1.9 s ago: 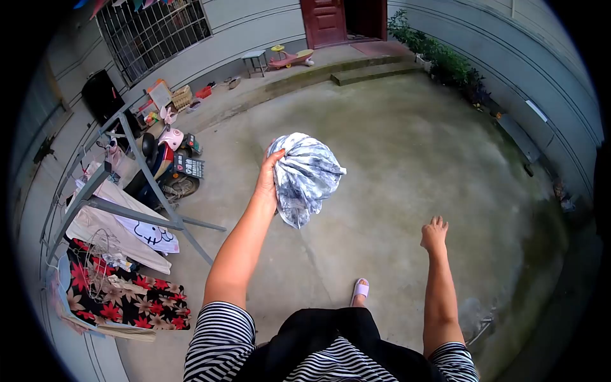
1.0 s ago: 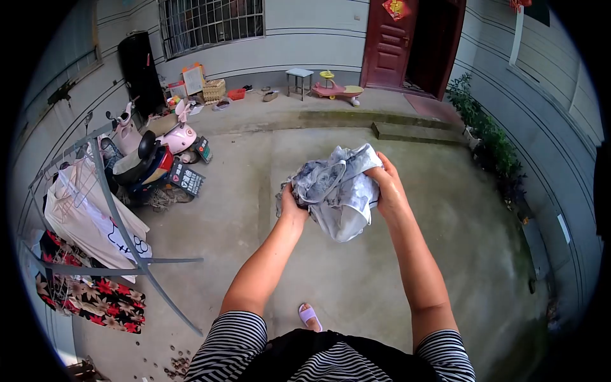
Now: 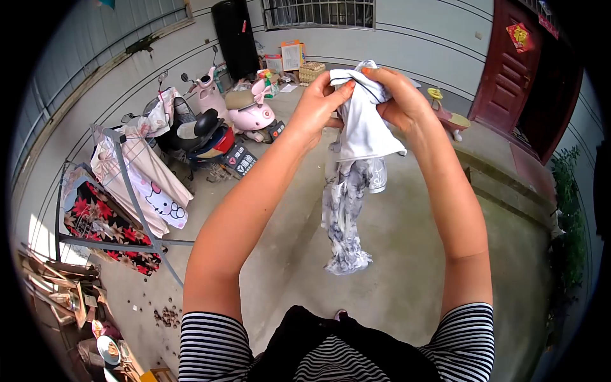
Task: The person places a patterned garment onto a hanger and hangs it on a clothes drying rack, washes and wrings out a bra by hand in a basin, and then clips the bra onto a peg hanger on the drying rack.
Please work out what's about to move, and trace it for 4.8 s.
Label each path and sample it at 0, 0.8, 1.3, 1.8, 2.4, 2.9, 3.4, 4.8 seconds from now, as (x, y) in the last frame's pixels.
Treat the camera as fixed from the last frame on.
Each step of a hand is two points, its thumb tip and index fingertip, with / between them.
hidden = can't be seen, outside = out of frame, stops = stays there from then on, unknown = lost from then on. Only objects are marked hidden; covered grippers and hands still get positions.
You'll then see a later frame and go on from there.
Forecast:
white and grey patterned shirt: (355, 162) (262, 107) (231, 98) (225, 94) (219, 92) (221, 93) (210, 103) (168, 207)
left hand: (351, 82)/(349, 80) (250, 66)/(244, 59) (219, 45)/(216, 48) (196, 46)/(191, 52) (171, 90)/(166, 86) (209, 83)/(193, 89) (167, 95)/(164, 97) (63, 190)/(60, 190)
right hand: (369, 68)/(361, 70) (256, 43)/(265, 51) (231, 53)/(239, 52) (232, 92)/(236, 87) (210, 45)/(207, 46) (197, 58)/(195, 63) (187, 71)/(184, 76) (145, 131)/(141, 129)

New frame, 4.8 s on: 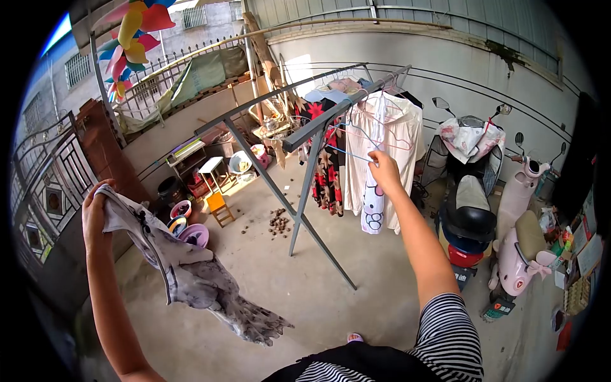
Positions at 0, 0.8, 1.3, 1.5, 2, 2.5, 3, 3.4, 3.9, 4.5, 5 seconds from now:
white and grey patterned shirt: (191, 272) (207, 263) (198, 264) (197, 266) (193, 272) (207, 294) (210, 307) (209, 308) (209, 281) (206, 268) (237, 271)
blue wire hanger: (355, 138) (348, 128) (357, 126) (367, 128) (381, 215) (248, 270) (219, 280) (202, 267) (197, 235) (194, 225) (200, 218)
left hand: (102, 187)/(108, 178) (109, 197)/(117, 186) (108, 203)/(115, 194) (105, 207)/(111, 196) (110, 198)/(116, 195) (128, 219)/(125, 215) (142, 227)/(141, 219) (138, 220)/(138, 202) (185, 273)/(155, 264) (289, 289)/(282, 292) (210, 262)/(209, 264)
right hand: (370, 163)/(371, 155) (351, 119)/(350, 118) (361, 111)/(361, 111) (369, 112)/(369, 112) (368, 206)/(372, 212) (247, 242)/(245, 259) (190, 256)/(193, 267) (179, 246)/(180, 246) (169, 189)/(170, 201) (172, 181)/(177, 190) (186, 206)/(189, 211)

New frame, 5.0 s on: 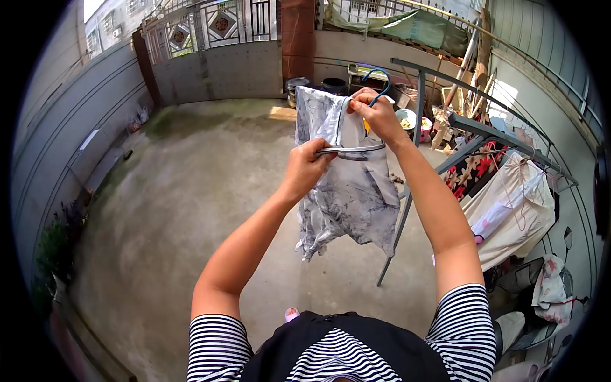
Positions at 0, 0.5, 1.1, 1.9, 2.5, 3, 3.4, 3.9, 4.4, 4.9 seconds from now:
white and grey patterned shirt: (344, 177) (338, 182) (319, 175) (295, 173) (306, 159) (262, 218) (250, 222) (267, 221) (293, 215) (295, 219)
blue wire hanger: (355, 121) (359, 135) (372, 119) (288, 104) (335, 100) (311, 195) (305, 204) (290, 222) (324, 219) (318, 222)
left hand: (334, 154)/(331, 154) (267, 133)/(256, 128) (236, 107)/(241, 112) (289, 200)/(280, 195) (253, 183)/(260, 183) (244, 164)/(246, 164) (236, 169)/(236, 168) (257, 173)/(259, 174) (286, 180)/(281, 178) (290, 181)/(284, 176)
right hand: (353, 104)/(351, 109) (352, 109)/(353, 118) (381, 95)/(380, 109) (275, 68)/(278, 80) (354, 66)/(347, 77) (326, 185)/(319, 196) (271, 183)/(271, 189) (267, 184)/(268, 192) (290, 185)/(293, 190) (297, 192)/(293, 197)

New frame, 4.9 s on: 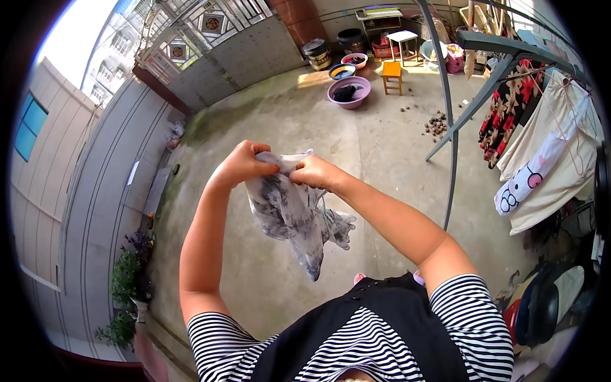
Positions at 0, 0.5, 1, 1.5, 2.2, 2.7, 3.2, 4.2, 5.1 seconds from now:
white and grey patterned shirt: (294, 207) (299, 196) (303, 188) (301, 177) (312, 134) (302, 137) (356, 119) (249, 44) (337, 60)
blue wire hanger: (322, 205) (346, 203) (346, 197) (343, 187) (336, 48) (253, 54) (284, 12) outside outside
left hand: (275, 172)/(269, 168) (271, 160)/(268, 157) (283, 145)/(277, 141) (270, 133)/(267, 125) (248, 160)/(253, 155) (262, 166)/(257, 172) (332, 185)/(334, 181) (337, 150)/(342, 147) (311, 154)/(327, 143)
right hand: (291, 178)/(292, 183) (339, 195)/(345, 197) (352, 197)/(352, 205) (341, 179)/(332, 182) (341, 31)/(352, 37) (192, 31)/(198, 36) outside outside outside

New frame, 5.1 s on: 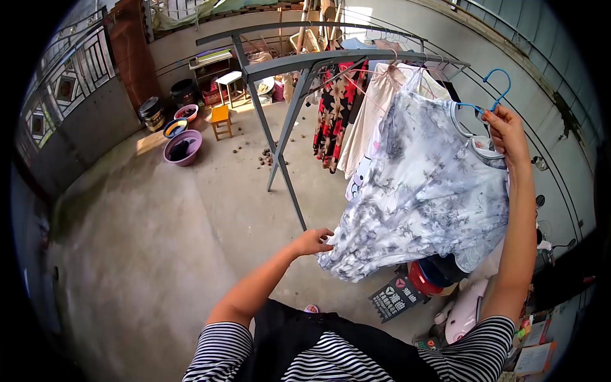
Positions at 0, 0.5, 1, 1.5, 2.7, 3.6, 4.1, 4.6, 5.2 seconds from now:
white and grey patterned shirt: (420, 186) (421, 185) (414, 190) (414, 197) (409, 196) stops
blue wire hanger: (477, 117) (467, 118) (446, 121) (454, 135) (449, 147) (458, 152) (458, 152) (458, 152) hidden
left hand: (332, 249)/(332, 233) (336, 234)/(337, 223) (336, 226)/(338, 221) (331, 246)/(331, 238) (316, 268)/(315, 261) (326, 273)/(324, 267) (303, 263)/(302, 253) (302, 277)/(300, 275) (221, 289)/(221, 284)
right hand: (486, 110)/(487, 120) (474, 112)/(480, 123) (453, 120)/(459, 130) (456, 130)/(461, 135) (451, 143)/(453, 144) (482, 155)/(482, 154) (498, 185)/(497, 184) (450, 223)/(448, 224) (362, 286)/(363, 288)

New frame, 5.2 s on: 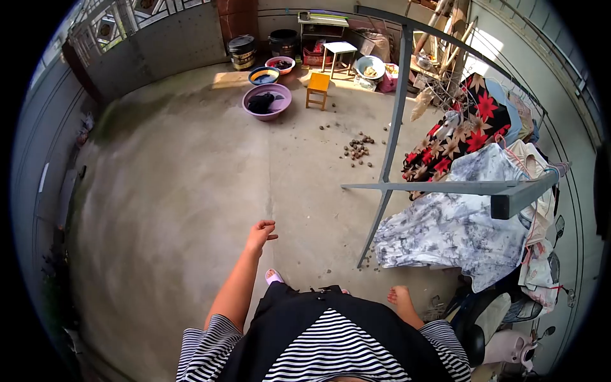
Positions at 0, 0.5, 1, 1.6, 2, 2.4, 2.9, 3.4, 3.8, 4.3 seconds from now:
left hand: (273, 225)/(274, 221) (224, 186)/(226, 187) (210, 129)/(211, 129) (233, 72)/(236, 72) (245, 59)/(249, 59) (252, 53)/(255, 54) (246, 51)/(248, 51) (248, 51)/(249, 51) (265, 40)/(267, 41) (262, 54)/(263, 54)
right hand: (388, 289)/(388, 291) (355, 262)/(355, 265) (317, 131)/(318, 133) (326, 122)/(325, 125) (335, 91)/(336, 93) (332, 50)/(332, 51) (334, 64)/(334, 66) (320, 49)/(320, 50) (319, 38)/(320, 39) (303, 44)/(303, 45)

